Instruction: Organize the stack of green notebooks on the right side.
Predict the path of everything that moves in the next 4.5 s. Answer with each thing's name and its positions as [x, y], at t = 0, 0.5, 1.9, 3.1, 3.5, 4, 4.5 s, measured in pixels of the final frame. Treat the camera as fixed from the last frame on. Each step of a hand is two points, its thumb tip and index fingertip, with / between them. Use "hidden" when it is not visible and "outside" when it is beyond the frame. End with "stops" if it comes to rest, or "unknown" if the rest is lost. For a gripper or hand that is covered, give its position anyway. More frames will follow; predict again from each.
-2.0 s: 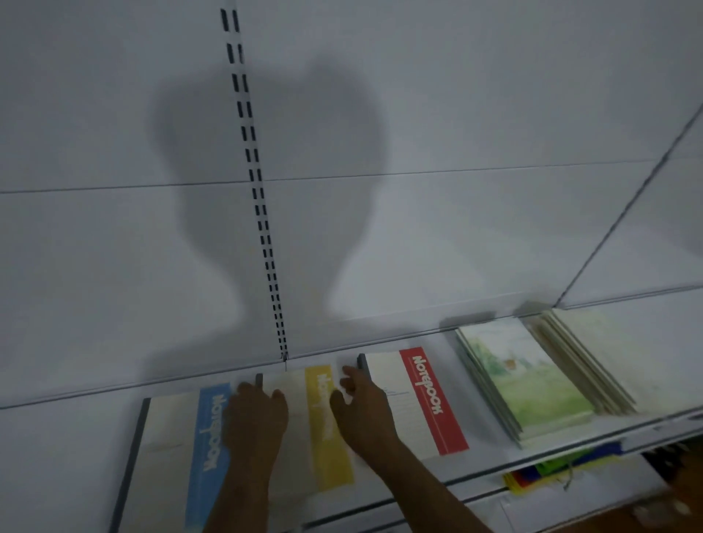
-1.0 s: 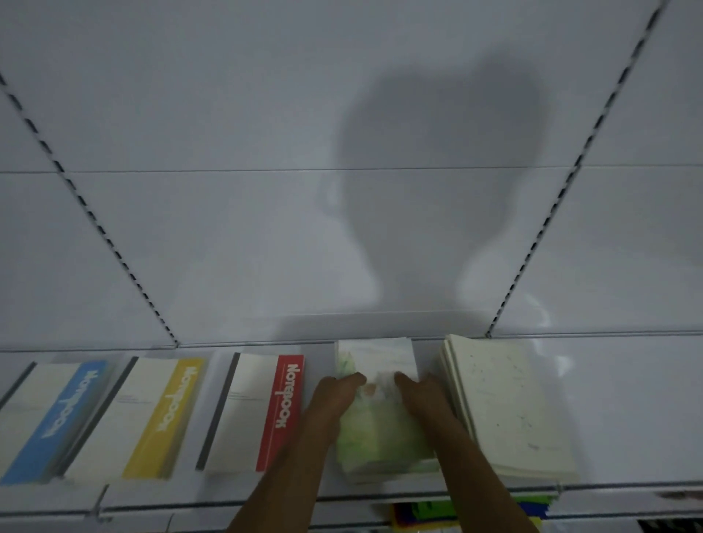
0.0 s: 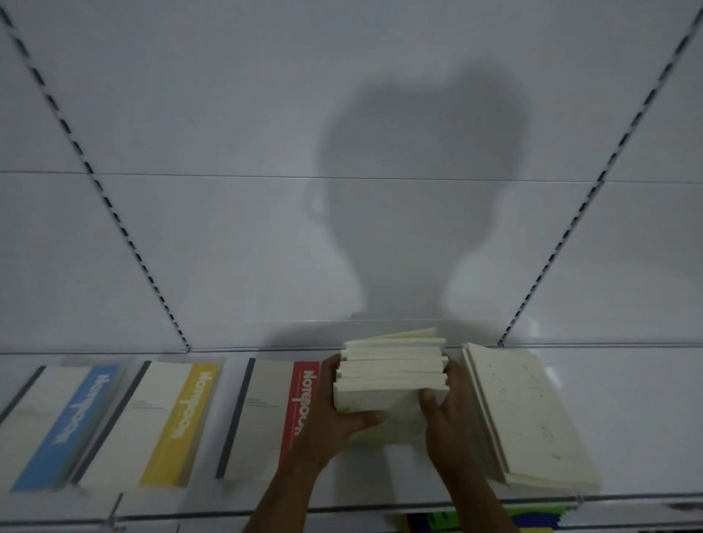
left hand: [383, 419]/[354, 359] [365, 367]/[353, 326] [334, 344]/[373, 344] [332, 342]/[359, 336] [336, 350]/[368, 340] [333, 353]/[363, 339] [326, 351]/[364, 341]
right hand: [421, 374]/[429, 354] [428, 358]/[419, 339] [458, 349]/[431, 331] [449, 365]/[421, 344] [462, 361]/[431, 343] [456, 362]/[429, 344] [459, 358]/[420, 353]

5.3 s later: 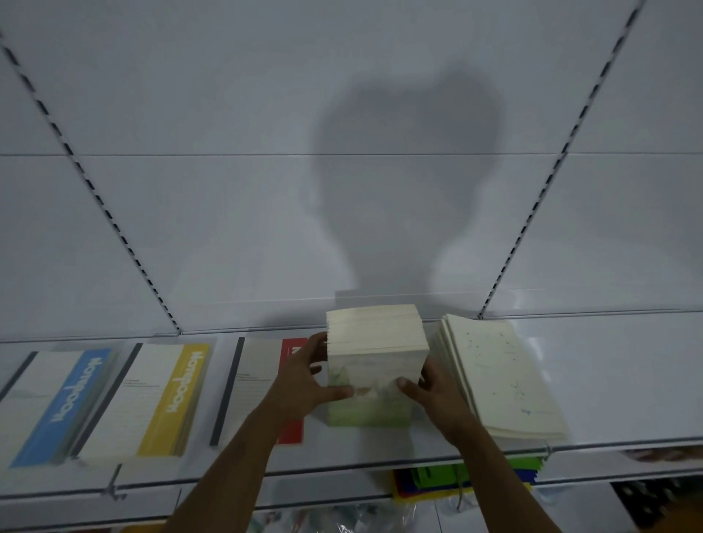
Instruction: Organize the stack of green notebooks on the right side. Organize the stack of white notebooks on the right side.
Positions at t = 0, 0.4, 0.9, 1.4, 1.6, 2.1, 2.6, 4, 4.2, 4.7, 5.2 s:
stack of green illustrated notebooks: [373, 366] [374, 371] [374, 381] [366, 378] stops
stack of white speckled notebooks: [501, 378] [501, 378] [501, 378] [501, 378] [501, 378] [495, 377] [518, 377] [532, 342] [537, 340] [540, 341] [537, 347]
left hand: [354, 396]/[339, 337] [356, 352]/[344, 344] [356, 356]/[346, 375] [351, 328]/[329, 319] [416, 326]/[409, 321] [487, 345]/[447, 352] [513, 346]/[499, 355] [470, 303]/[499, 294] [465, 302]/[478, 289] [482, 300]/[517, 298] [477, 307]/[484, 297]
right hand: [393, 377]/[398, 346] [396, 347]/[389, 355] [390, 347]/[397, 379] [396, 319]/[408, 311] [463, 312]/[472, 303] [500, 346]/[513, 356] [524, 340]/[509, 353] [579, 316]/[540, 306] [595, 318]/[560, 302] [593, 320]/[548, 305] [595, 325]/[550, 311]

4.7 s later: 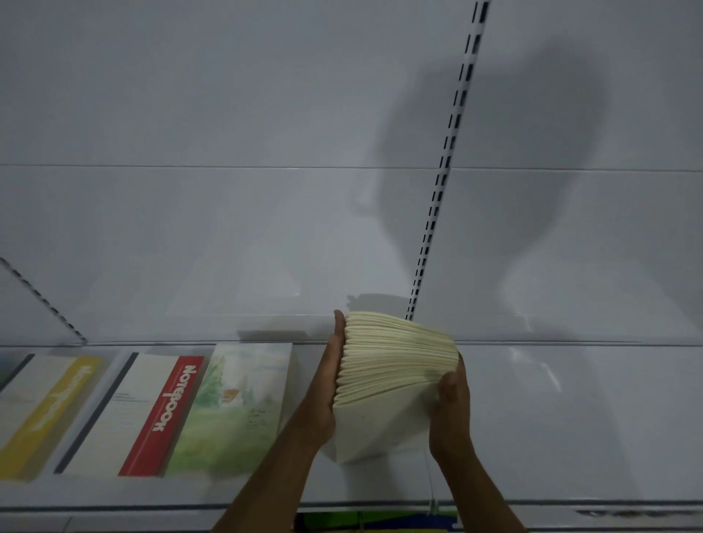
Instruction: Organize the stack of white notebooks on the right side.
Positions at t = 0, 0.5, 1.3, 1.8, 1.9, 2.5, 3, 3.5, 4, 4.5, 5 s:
stack of white speckled notebooks: [392, 386] [395, 390] [394, 396] [404, 399] [404, 399] [398, 391] [398, 389] [400, 387] [401, 383] [398, 414] [395, 410]
left hand: [342, 332]/[374, 333] [343, 339]/[363, 326] [378, 425]/[357, 346] [386, 420]/[364, 339] [393, 411]/[366, 343] [332, 348]/[362, 336] [336, 351]/[362, 338] [346, 347]/[366, 337] [326, 331]/[367, 336] [335, 333]/[361, 377] [347, 330]/[351, 371]
right hand: [447, 366]/[433, 340] [451, 372]/[433, 347] [452, 365]/[432, 351] [473, 380]/[437, 353] [483, 371]/[439, 358] [465, 369]/[433, 358] [463, 366]/[432, 363] [453, 370]/[434, 372] [477, 350]/[438, 360] [461, 350]/[437, 385] [450, 348]/[433, 379]

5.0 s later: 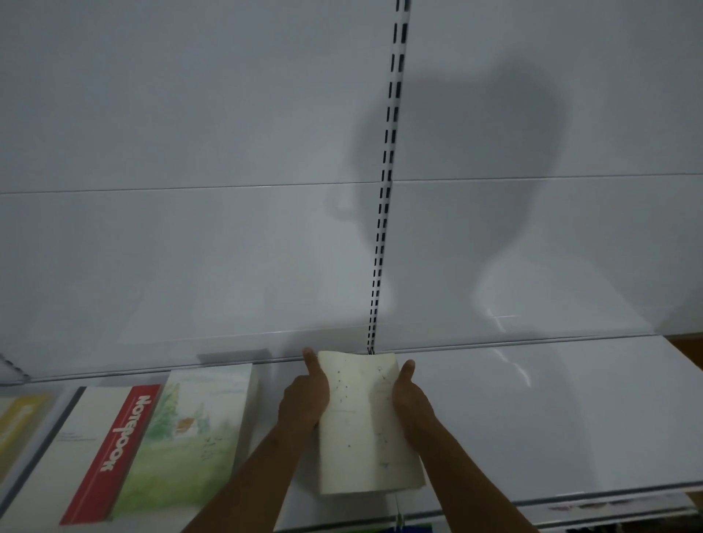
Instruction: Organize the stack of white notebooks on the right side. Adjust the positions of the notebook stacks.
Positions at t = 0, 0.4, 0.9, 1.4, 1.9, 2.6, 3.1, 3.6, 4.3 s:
stack of green illustrated notebooks: [187, 438] [187, 438] [187, 438] [187, 438] [187, 438] [196, 436] [204, 436] stops
stack of white speckled notebooks: [365, 423] [368, 421] [373, 411] [380, 400] [402, 394] stops
stack of red-striped notebooks: [79, 453] [79, 453] [79, 453] [79, 453] [79, 453] [79, 453] [53, 458] [8, 474] [8, 474]
stack of yellow-striped notebooks: [13, 425] [13, 425] [13, 425] [13, 425] [13, 425] [13, 425] [13, 425] outside outside
left hand: [305, 347]/[315, 387] [337, 384]/[313, 384] [343, 380]/[341, 395] [339, 413]/[331, 411] [147, 410]/[138, 389] [136, 456]/[138, 447] [21, 501]/[14, 487] outside outside
right hand: [409, 357]/[398, 388] [402, 395]/[396, 404] [399, 393]/[391, 394] [387, 392]/[390, 400] [252, 412]/[268, 383] [209, 451]/[247, 441] [17, 499]/[71, 460] outside outside/[20, 436]

